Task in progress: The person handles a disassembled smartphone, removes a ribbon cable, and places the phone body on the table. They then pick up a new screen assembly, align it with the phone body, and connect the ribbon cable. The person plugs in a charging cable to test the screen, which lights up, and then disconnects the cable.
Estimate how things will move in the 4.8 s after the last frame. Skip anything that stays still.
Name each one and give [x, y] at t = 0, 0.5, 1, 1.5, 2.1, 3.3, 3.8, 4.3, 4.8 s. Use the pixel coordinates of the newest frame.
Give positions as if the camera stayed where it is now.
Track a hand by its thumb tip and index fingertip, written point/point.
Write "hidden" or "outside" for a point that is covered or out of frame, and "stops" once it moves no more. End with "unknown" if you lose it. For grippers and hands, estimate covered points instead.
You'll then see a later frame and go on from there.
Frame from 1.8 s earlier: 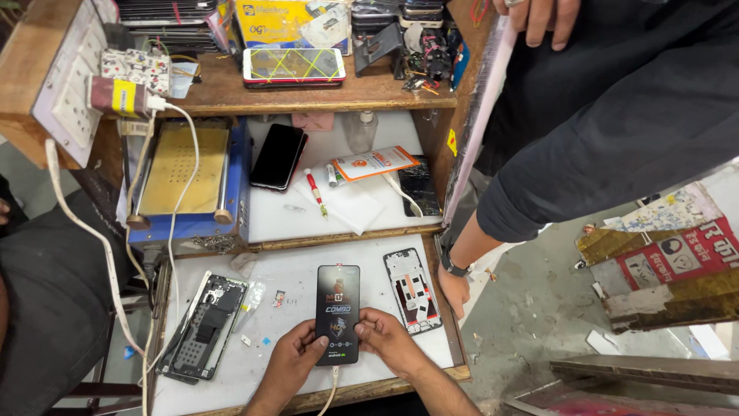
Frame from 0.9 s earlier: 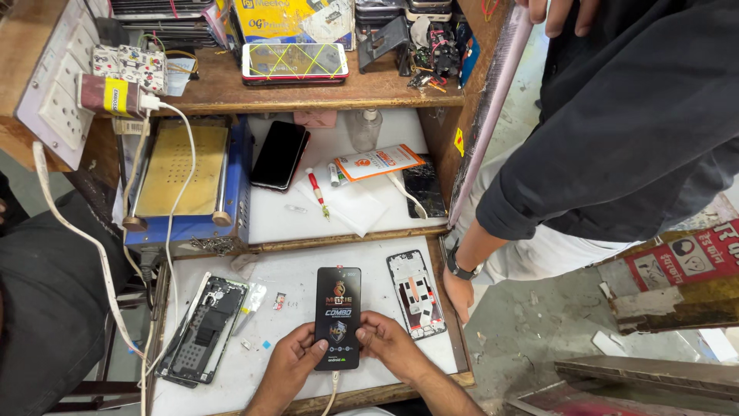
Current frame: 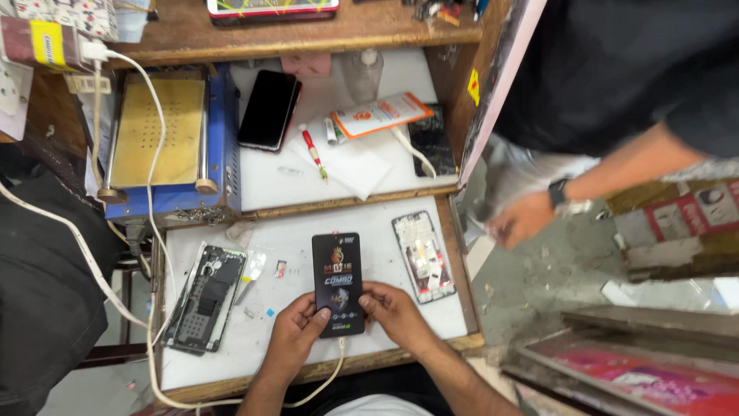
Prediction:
black smartphone with printed screen film and attached charging cable: [338, 284] [344, 282] [264, 285] [256, 294] [281, 293] [293, 294] [329, 289] [343, 279] [340, 275]
left hand: [326, 311]/[334, 297] [331, 310]/[339, 296] [255, 319]/[262, 302] [251, 325]/[259, 311] [269, 325]/[277, 309] [280, 326]/[287, 309] [309, 321]/[315, 305] [290, 332]/[288, 315] [319, 331]/[315, 310]
right hand: [361, 299]/[351, 287] [367, 303]/[358, 291] [359, 307]/[346, 303] [308, 322]/[303, 328] [338, 284]/[350, 299] [333, 259]/[329, 264] [341, 308]/[333, 301] [350, 299]/[342, 293] [350, 297]/[343, 294]

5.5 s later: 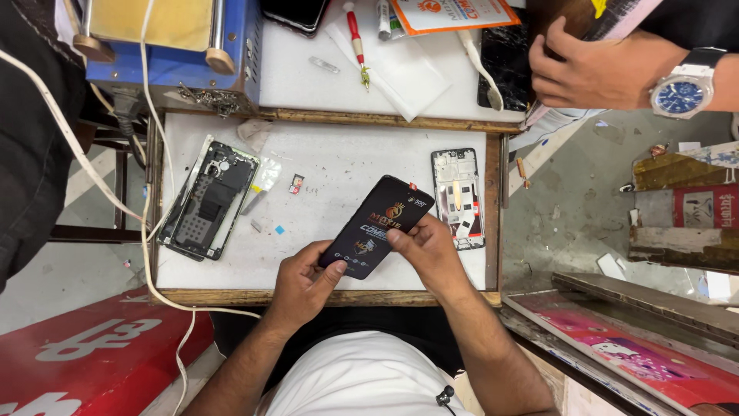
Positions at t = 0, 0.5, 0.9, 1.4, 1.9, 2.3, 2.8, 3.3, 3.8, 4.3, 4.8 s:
black smartphone with printed screen film and attached charging cable: [376, 228] [377, 224] [391, 224] [380, 239] [382, 236] [383, 236] [385, 226] [365, 209] [359, 209] [361, 211] [357, 215]
left hand: [343, 264]/[344, 248] [336, 267]/[340, 248] [339, 262]/[334, 255] [355, 239]/[358, 229] [354, 255]/[375, 220] [360, 254]/[379, 217] [368, 269]/[365, 219] [338, 245]/[345, 226] [344, 235]/[349, 218] stops
right hand: [390, 235]/[385, 220] [376, 249]/[371, 197] [391, 236]/[383, 193] [376, 259]/[364, 214] [382, 258]/[370, 216] [382, 259]/[373, 214] [380, 251]/[376, 205] [380, 235]/[373, 211] [371, 234]/[365, 228] stops

